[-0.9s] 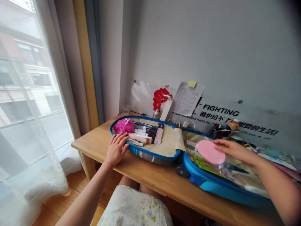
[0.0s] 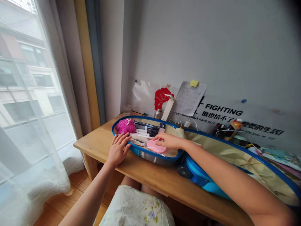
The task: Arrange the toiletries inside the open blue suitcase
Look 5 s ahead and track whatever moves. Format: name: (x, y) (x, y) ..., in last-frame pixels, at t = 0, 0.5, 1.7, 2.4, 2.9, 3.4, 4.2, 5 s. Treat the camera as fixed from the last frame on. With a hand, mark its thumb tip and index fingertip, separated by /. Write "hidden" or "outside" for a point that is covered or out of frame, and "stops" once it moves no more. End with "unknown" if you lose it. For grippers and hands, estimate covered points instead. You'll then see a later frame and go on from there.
slim green and pink packet: (212, 164) (212, 164) (212, 164) (208, 153) (177, 124) (162, 133) stops
right hand: (155, 144)/(153, 141) (156, 151)/(150, 149) (212, 162)/(207, 160) (206, 153)/(207, 153) (176, 121)/(177, 118) (160, 127)/(161, 128) (163, 123)/(163, 122) (207, 166)/(204, 161)

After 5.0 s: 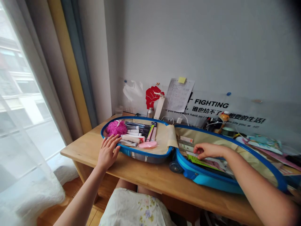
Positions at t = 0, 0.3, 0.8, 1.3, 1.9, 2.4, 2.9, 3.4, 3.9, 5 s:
slim green and pink packet: (204, 163) (204, 163) (204, 158) (181, 119) (154, 131) stops
slim green and pink packet: (200, 164) (200, 164) (200, 164) (200, 164) (200, 164) (200, 164) (200, 164) (200, 164) (201, 163) (197, 135)
right hand: (197, 159)/(194, 155) (199, 161)/(196, 157) (198, 159)/(198, 157) (180, 117)/(181, 117) (152, 126)/(154, 127) (153, 128)/(155, 130) (163, 116)/(163, 117) (204, 165)/(201, 162) (205, 167)/(204, 164) (191, 130)/(194, 128)

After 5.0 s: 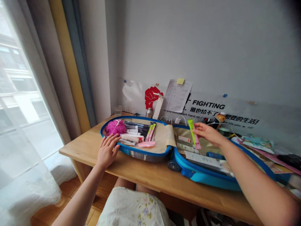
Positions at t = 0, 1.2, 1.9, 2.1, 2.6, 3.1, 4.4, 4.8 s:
slim green and pink packet: (194, 134) (155, 131) stops
long white box: (203, 160) (203, 160) (203, 160) (203, 160) (198, 158) (184, 125) (127, 120) (131, 121)
right hand: (189, 130)/(192, 128) (153, 129)/(157, 125) (179, 119)/(176, 116) (191, 144)/(184, 140) (213, 164)/(197, 158) (196, 129)/(192, 122) (131, 123)/(133, 118) (163, 127)/(164, 126)

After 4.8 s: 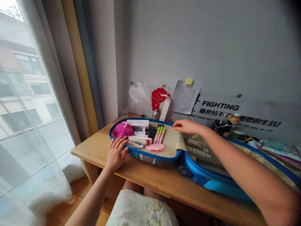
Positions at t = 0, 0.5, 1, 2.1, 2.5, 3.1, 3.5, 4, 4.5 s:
long glossy black box: hidden (220, 173) (211, 142) (140, 146) stops
white tube with green marks: (197, 152) (197, 152) (197, 152) (197, 152) (197, 152) (197, 151) (197, 151) (183, 125) (140, 128)
left hand: (126, 147)/(129, 140) (127, 147)/(129, 140) (127, 147)/(128, 137) (132, 143)/(135, 136) stops
right hand: (172, 129)/(173, 129) (229, 183)/(212, 175) (211, 145)/(203, 136) (142, 139)/(142, 133) (193, 144)/(195, 144) unknown

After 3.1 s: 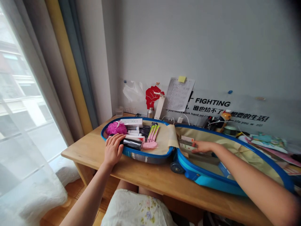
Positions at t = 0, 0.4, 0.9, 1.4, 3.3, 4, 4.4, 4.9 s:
white tube with green marks: (190, 148) (189, 147) (175, 123) (133, 127) stops
clear tube with white cap: hidden hidden (191, 148) hidden (187, 145) (171, 119) (134, 131) (131, 132)

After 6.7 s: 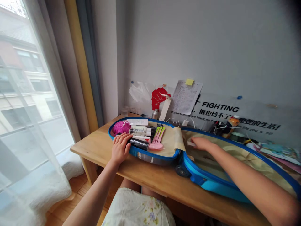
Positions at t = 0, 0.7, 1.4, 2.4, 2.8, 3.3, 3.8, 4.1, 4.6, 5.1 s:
small beige box with orange end: (191, 144) (156, 137) stops
small metal tweezers: (208, 158) (208, 158) (208, 158) (208, 158) (205, 157) (205, 156) (205, 144) (185, 123) (162, 131) (155, 138)
right hand: (192, 145)/(192, 143) (161, 134)/(156, 134) (159, 137)/(156, 138) (209, 152)/(209, 150) (203, 158)/(203, 157) (198, 149)/(198, 148) (198, 139)/(200, 144) (185, 124)/(182, 125) (162, 129)/(161, 132) (156, 138)/(154, 139)

